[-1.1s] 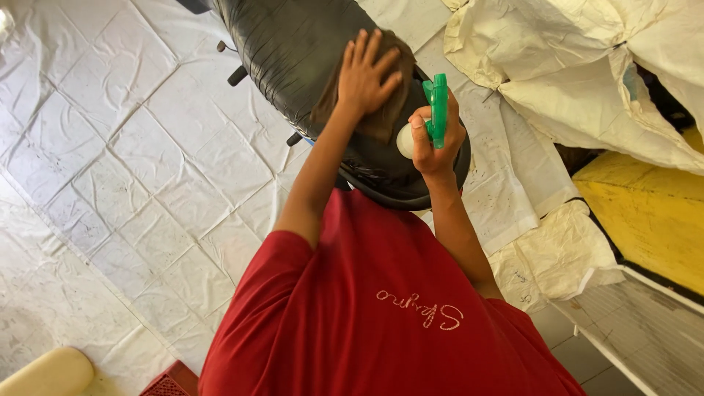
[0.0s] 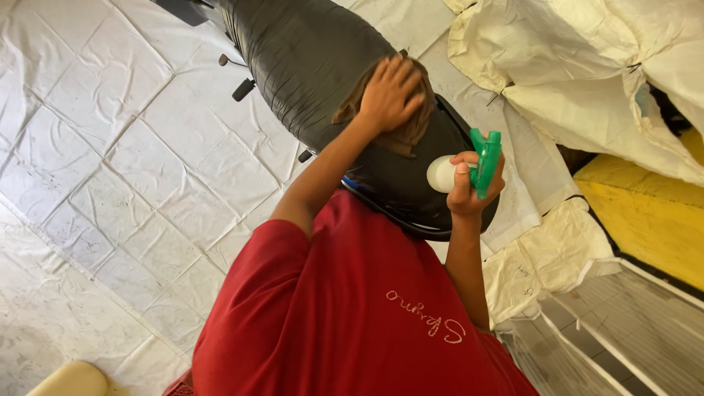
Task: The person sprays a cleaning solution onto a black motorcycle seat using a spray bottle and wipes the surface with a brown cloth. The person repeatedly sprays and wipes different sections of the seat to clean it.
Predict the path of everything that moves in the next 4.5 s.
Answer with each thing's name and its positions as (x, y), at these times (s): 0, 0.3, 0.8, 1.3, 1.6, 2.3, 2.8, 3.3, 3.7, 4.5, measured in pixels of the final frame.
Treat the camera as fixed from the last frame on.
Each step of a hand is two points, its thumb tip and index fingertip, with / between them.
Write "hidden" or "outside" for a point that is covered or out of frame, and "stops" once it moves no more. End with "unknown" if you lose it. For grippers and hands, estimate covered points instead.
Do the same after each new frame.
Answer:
brown cloth: (387, 105) (386, 89) (394, 79) (390, 73) (387, 81) (364, 73) (354, 67) (314, 38) (316, 53) (320, 46)
white spray bottle with green trigger: (462, 172) (462, 174) (476, 175) (488, 176) (493, 176) (504, 184) (508, 184) (503, 180) (503, 182) (503, 186)
left hand: (421, 96)/(415, 71) (421, 84)/(410, 72) (424, 63)/(408, 61) (415, 51)/(402, 42) (405, 103)/(410, 69) (387, 84)/(386, 50) (376, 91)/(377, 56) (349, 52)/(345, 18) (327, 39)/(315, 5) (339, 42)/(326, 7)
right hand: (464, 166)/(482, 139) (468, 166)/(489, 141) (482, 170)/(497, 151) (496, 172)/(520, 154) (504, 175)/(511, 160) (519, 179)/(525, 164) (526, 175)/(529, 162) (524, 171)/(557, 152) (521, 175)/(556, 154) (521, 178)/(549, 160)

